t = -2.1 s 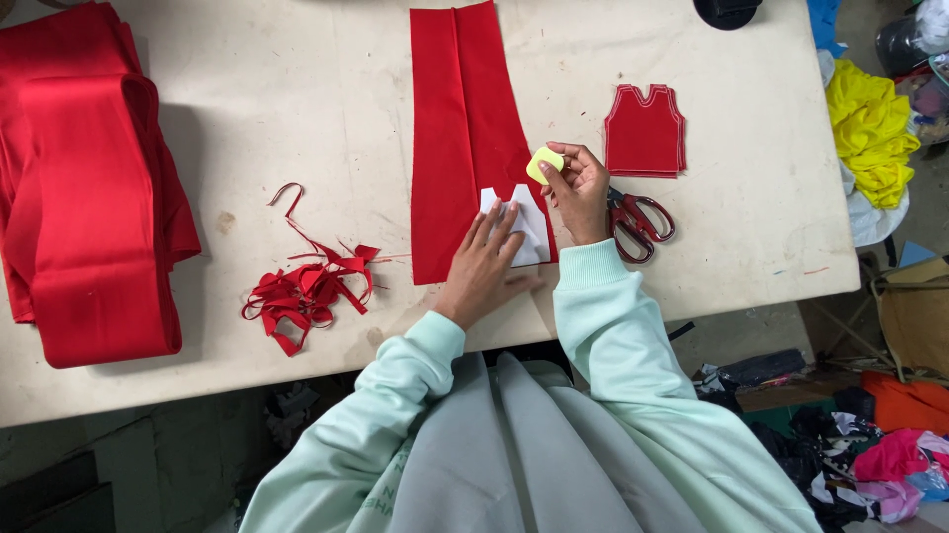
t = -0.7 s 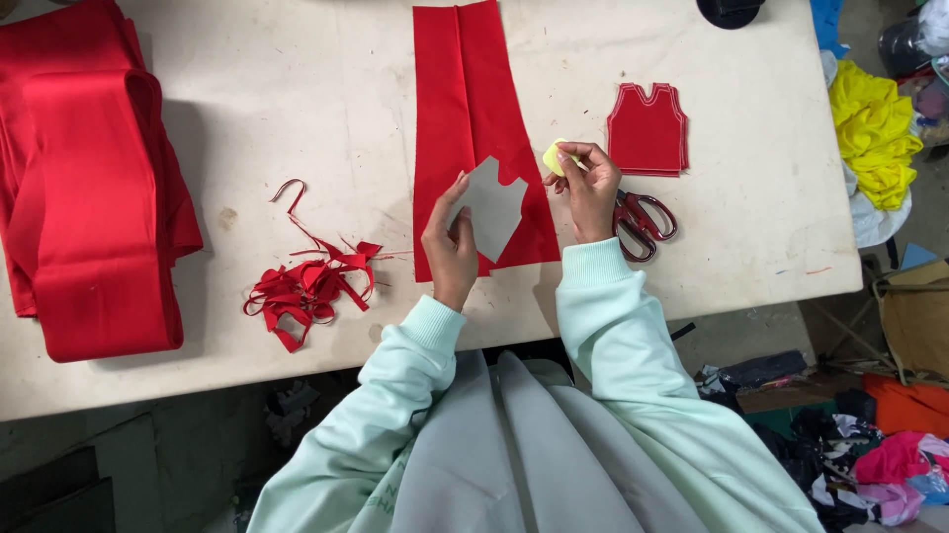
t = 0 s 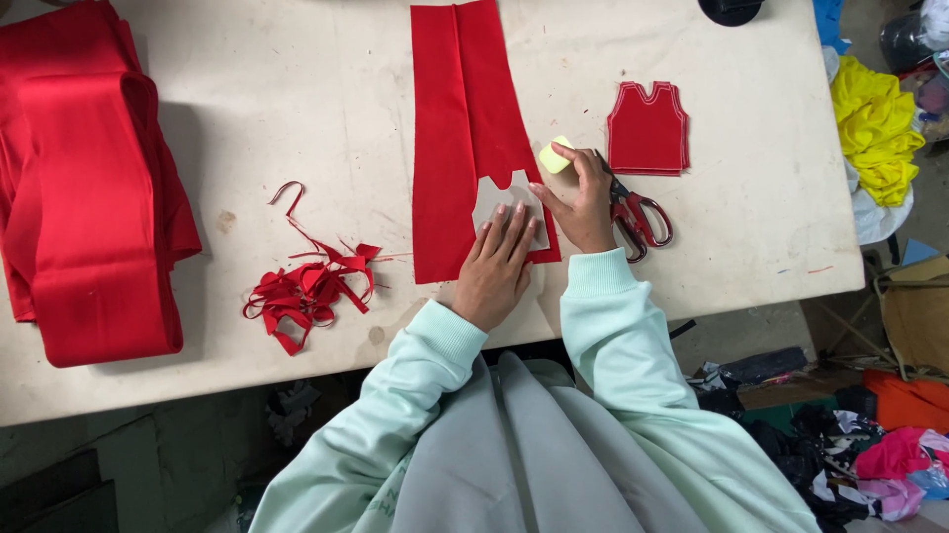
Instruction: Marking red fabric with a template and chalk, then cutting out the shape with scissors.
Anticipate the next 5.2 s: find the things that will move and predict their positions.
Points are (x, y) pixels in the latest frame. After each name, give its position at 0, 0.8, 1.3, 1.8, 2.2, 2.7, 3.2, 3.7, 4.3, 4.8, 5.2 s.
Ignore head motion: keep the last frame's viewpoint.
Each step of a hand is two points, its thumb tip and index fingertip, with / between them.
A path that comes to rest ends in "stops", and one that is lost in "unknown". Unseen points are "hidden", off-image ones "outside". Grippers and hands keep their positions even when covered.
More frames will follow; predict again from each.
left hand: (527, 262)/(536, 223) (494, 246)/(508, 226) (485, 253)/(507, 233) (488, 254)/(508, 230) (485, 254)/(508, 225) (488, 253)/(500, 223) stops
right hand: (528, 185)/(552, 145) (530, 201)/(558, 152) (533, 204)/(557, 155) (533, 206)/(556, 156) (521, 223)/(554, 155) stops

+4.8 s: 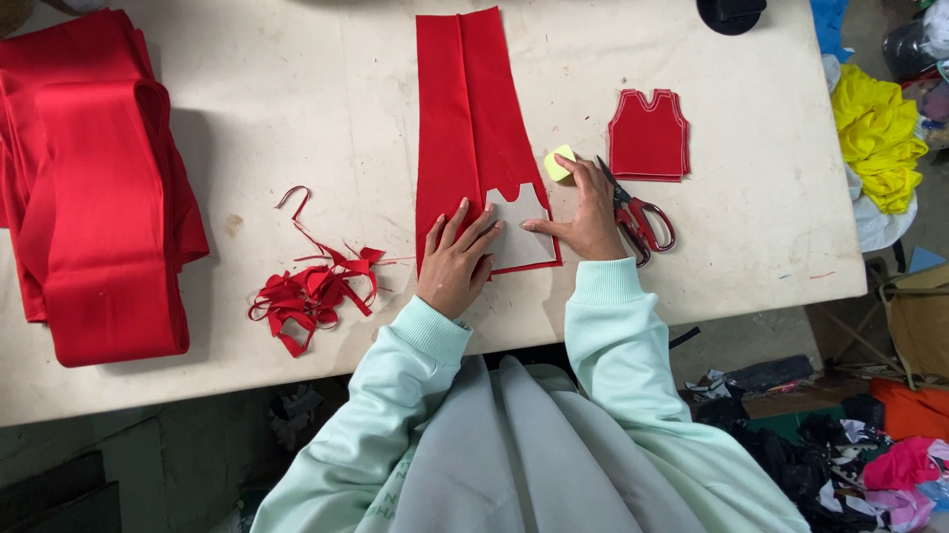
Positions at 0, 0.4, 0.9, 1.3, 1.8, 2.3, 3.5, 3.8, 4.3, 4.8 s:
yellow tailor's chalk: (559, 163) (558, 163) (559, 162) (559, 162) (557, 162) (556, 180) (542, 170) (544, 171) (545, 176) (546, 181)
left hand: (489, 255)/(502, 225) (490, 255)/(501, 226) (508, 248)/(521, 229) (518, 240)/(523, 225) (519, 242)/(522, 225) (531, 257)/(532, 224) stops
right hand: (523, 229)/(556, 159) (523, 227)/(556, 159) (523, 226)/(555, 159) (524, 228)/(555, 159) (522, 227)/(554, 158) (553, 187)/(577, 152) (541, 178)/(542, 152) (542, 180)/(542, 154) (541, 185)/(540, 158) (543, 189)/(541, 164)

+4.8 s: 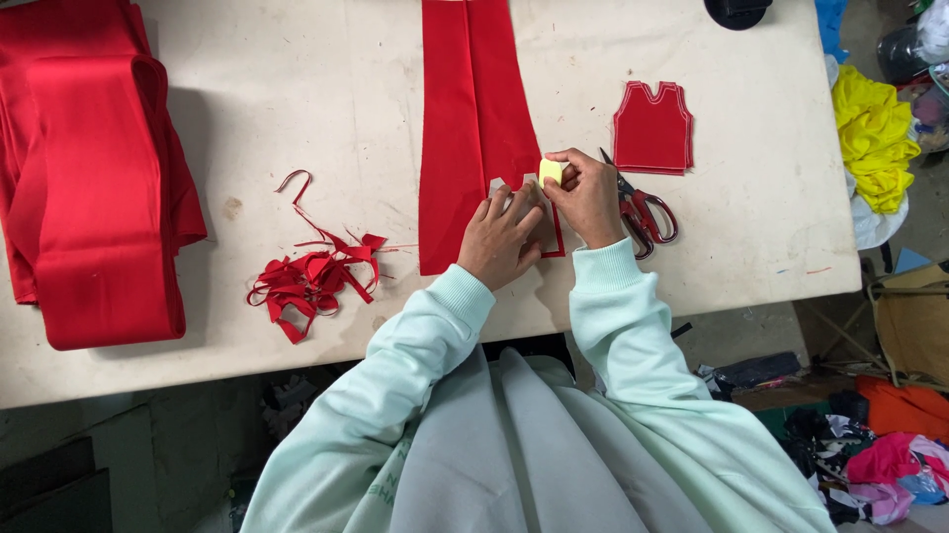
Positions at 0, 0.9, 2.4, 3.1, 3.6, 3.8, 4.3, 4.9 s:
yellow tailor's chalk: (552, 173) (552, 181) (556, 186) (563, 191) (565, 196) (565, 199) (565, 205) (566, 212)
right hand: (547, 181)/(546, 155) (553, 190)/(546, 164) (558, 197)/(547, 173) (560, 199)/(561, 171) (562, 204)/(562, 177) (562, 206)/(563, 179) (563, 214)/(563, 185) (560, 218)/(563, 192)

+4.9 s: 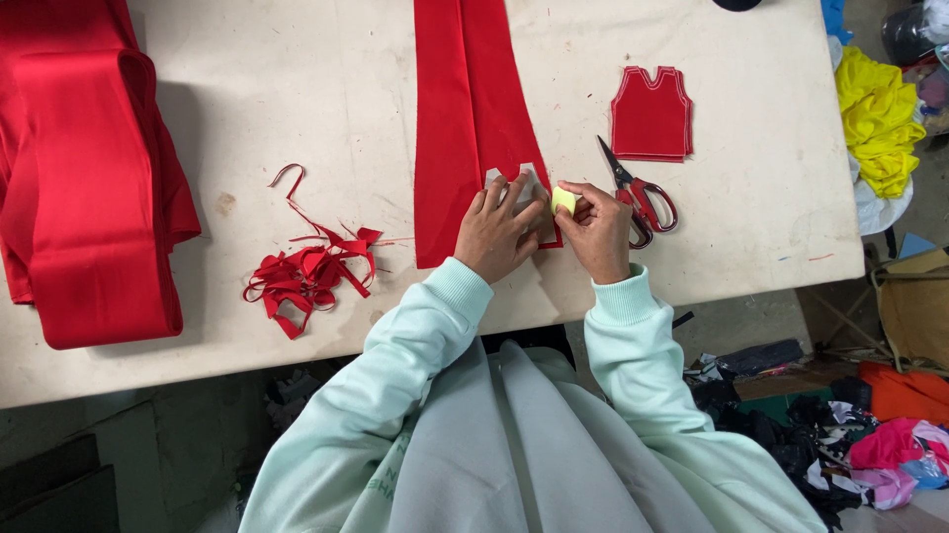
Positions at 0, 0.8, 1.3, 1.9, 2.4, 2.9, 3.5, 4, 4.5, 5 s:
yellow tailor's chalk: (564, 201) (564, 211) (566, 220) (577, 225) (530, 150) (505, 151) (500, 151) (506, 157) stops
right hand: (558, 207)/(561, 181) (560, 219)/(561, 192) (563, 229)/(559, 203) (573, 234)/(574, 205) (528, 157)/(532, 141) (502, 157)/(503, 144) (497, 158)/(500, 148) (504, 165)/(509, 155) (507, 170)/(512, 160) (513, 168)/(518, 163)

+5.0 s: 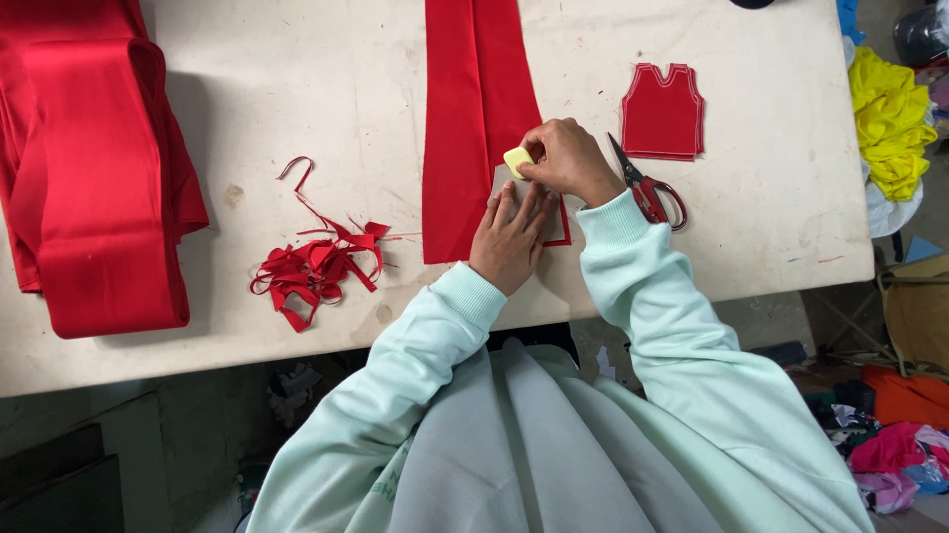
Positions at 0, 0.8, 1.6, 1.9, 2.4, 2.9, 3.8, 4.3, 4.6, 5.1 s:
right hand: (521, 166)/(526, 161) (521, 169)/(520, 160) (527, 158)/(526, 162) (528, 154)/(524, 157) (528, 149)/(526, 151) (533, 149)/(533, 147) (534, 152)/(533, 145) (531, 152)/(525, 151) (540, 146)/(527, 156) (544, 150)/(529, 164)

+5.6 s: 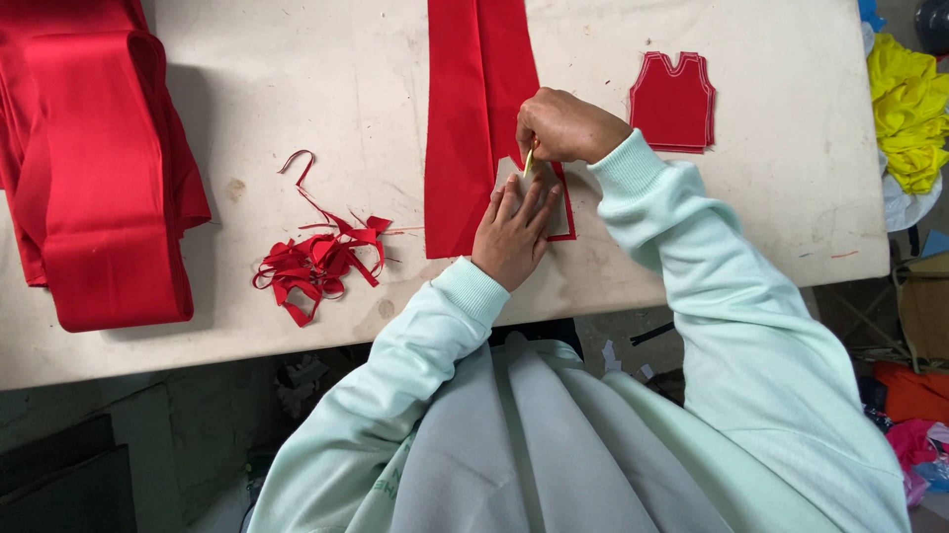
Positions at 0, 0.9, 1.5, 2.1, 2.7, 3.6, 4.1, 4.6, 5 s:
yellow tailor's chalk: (528, 161) (515, 136) (506, 141) (503, 149) (492, 152) (495, 170) (492, 181) (486, 190) (482, 193)
right hand: (541, 153)/(530, 160) (519, 147)/(521, 137) (514, 146)/(517, 145) (509, 149)/(513, 151) (498, 152)/(500, 153) (508, 150)/(500, 167) (501, 172)/(496, 177) (499, 184)/(490, 187) (496, 188)/(486, 190)

